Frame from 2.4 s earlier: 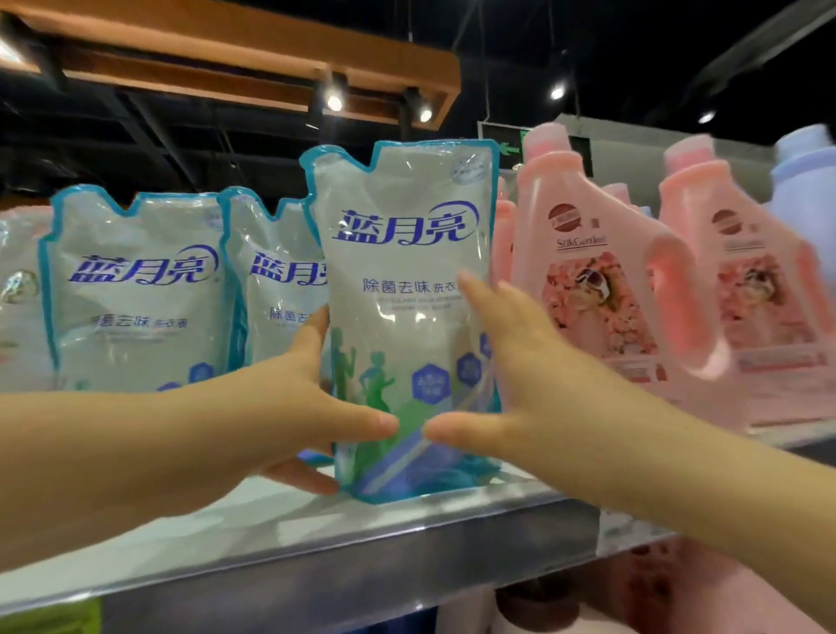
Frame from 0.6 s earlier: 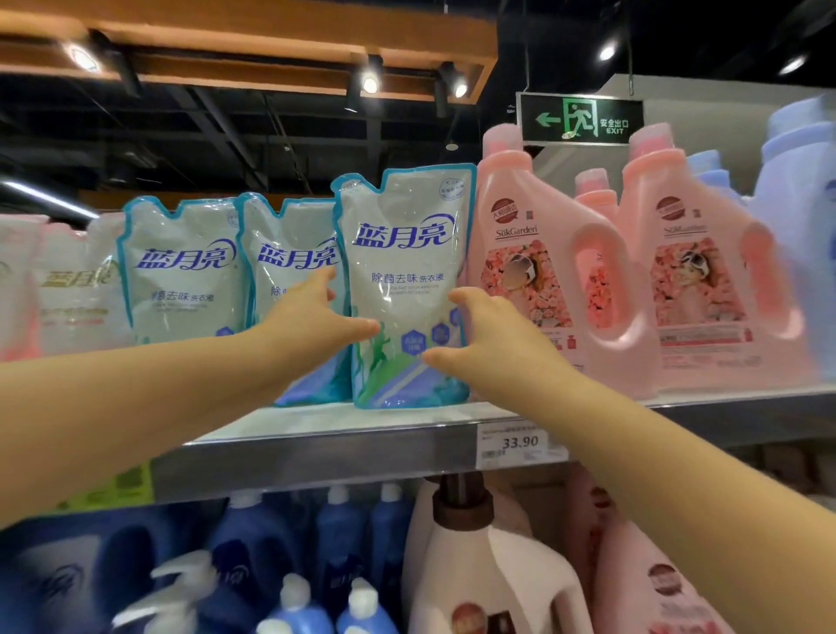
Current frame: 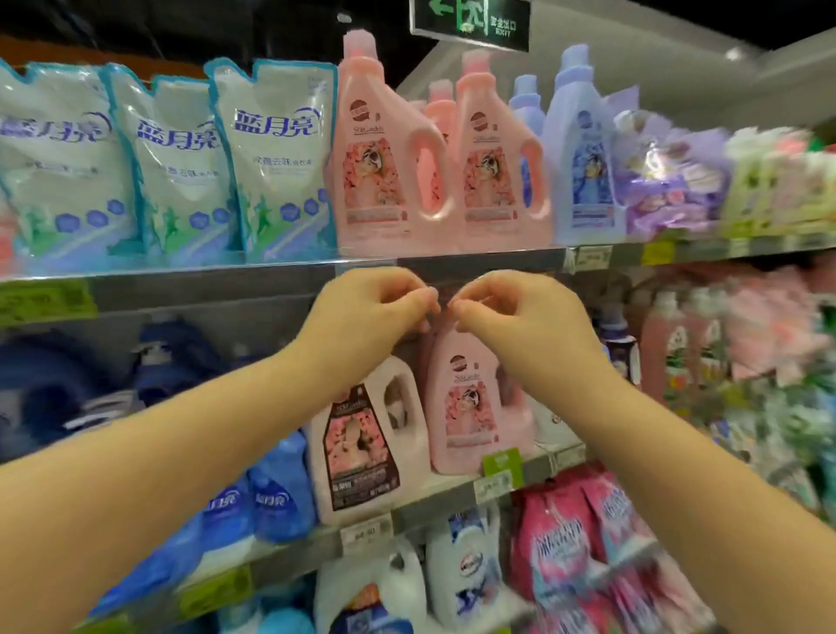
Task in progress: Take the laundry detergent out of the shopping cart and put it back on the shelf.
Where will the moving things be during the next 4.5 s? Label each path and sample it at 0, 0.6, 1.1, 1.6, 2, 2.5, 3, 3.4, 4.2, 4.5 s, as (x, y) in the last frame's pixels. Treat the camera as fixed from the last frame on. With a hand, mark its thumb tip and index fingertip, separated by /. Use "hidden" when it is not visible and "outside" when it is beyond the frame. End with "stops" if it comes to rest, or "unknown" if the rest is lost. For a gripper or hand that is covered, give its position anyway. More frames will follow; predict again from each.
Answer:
pink and white detergent pouch: hidden outside outside outside outside outside outside (576, 510) outside outside
left hand: (438, 285)/(446, 313) outside outside outside outside outside outside outside/(573, 492) outside outside
right hand: (450, 300)/(439, 310) outside outside outside outside outside outside outside/(701, 625) outside outside

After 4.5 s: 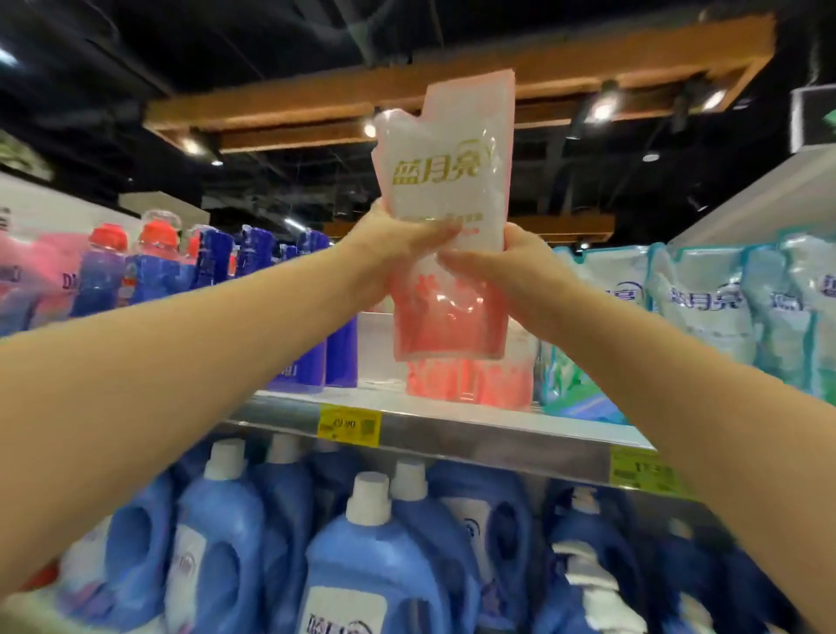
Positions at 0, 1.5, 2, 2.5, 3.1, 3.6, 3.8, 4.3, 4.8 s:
pink and white detergent pouch: (447, 220) (423, 326) (421, 327) (421, 327) (432, 330) stops
left hand: (472, 227)/(449, 200) (422, 384)/(412, 342) (420, 383)/(414, 346) (415, 384)/(420, 359) (410, 317)/(392, 271) outside/(797, 343) unknown

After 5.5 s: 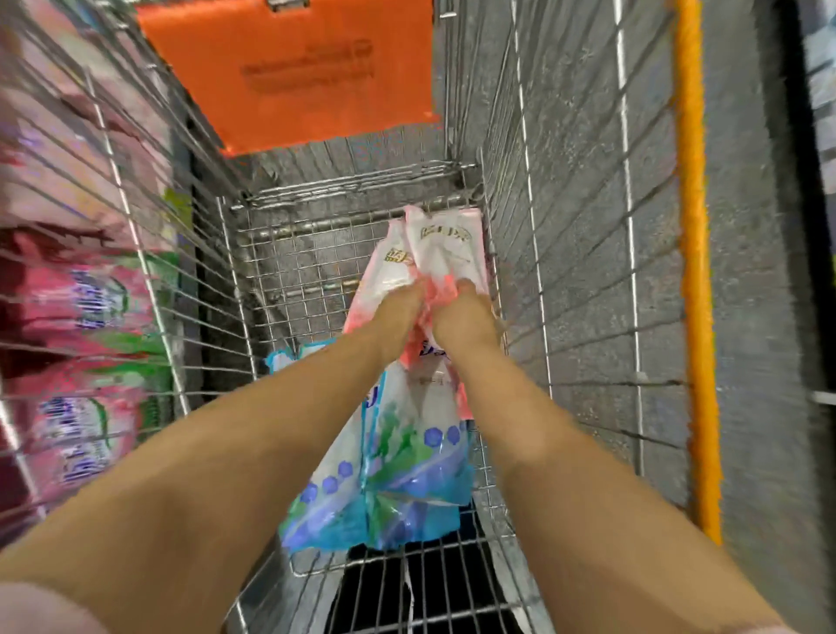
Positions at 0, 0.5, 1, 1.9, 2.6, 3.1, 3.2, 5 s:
pink and white detergent pouch: (447, 268) (434, 308) (340, 392) hidden hidden hidden hidden hidden
left hand: (436, 279)/(444, 299) (427, 263)/(444, 304) (354, 368)/(364, 337) unknown
right hand: (445, 303)/(461, 282) (416, 328)/(415, 311) (298, 466)/(393, 373) unknown

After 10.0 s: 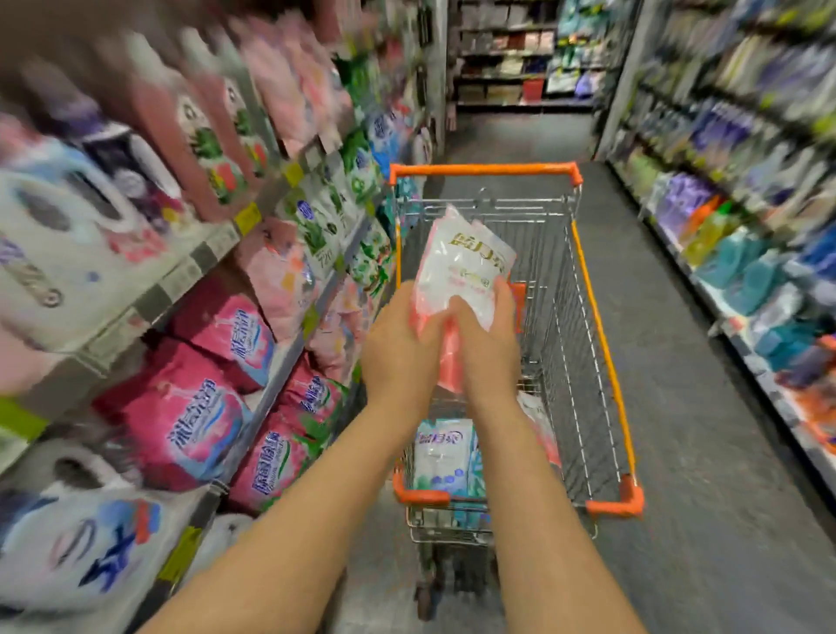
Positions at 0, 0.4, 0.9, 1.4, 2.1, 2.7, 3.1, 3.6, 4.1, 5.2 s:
pink and white detergent pouch: (458, 294) (273, 153) hidden hidden hidden hidden hidden hidden hidden hidden
left hand: (445, 310)/(436, 294) (171, 397)/(40, 231) unknown
right hand: (453, 298)/(492, 273) (231, 303)/(404, 22) unknown

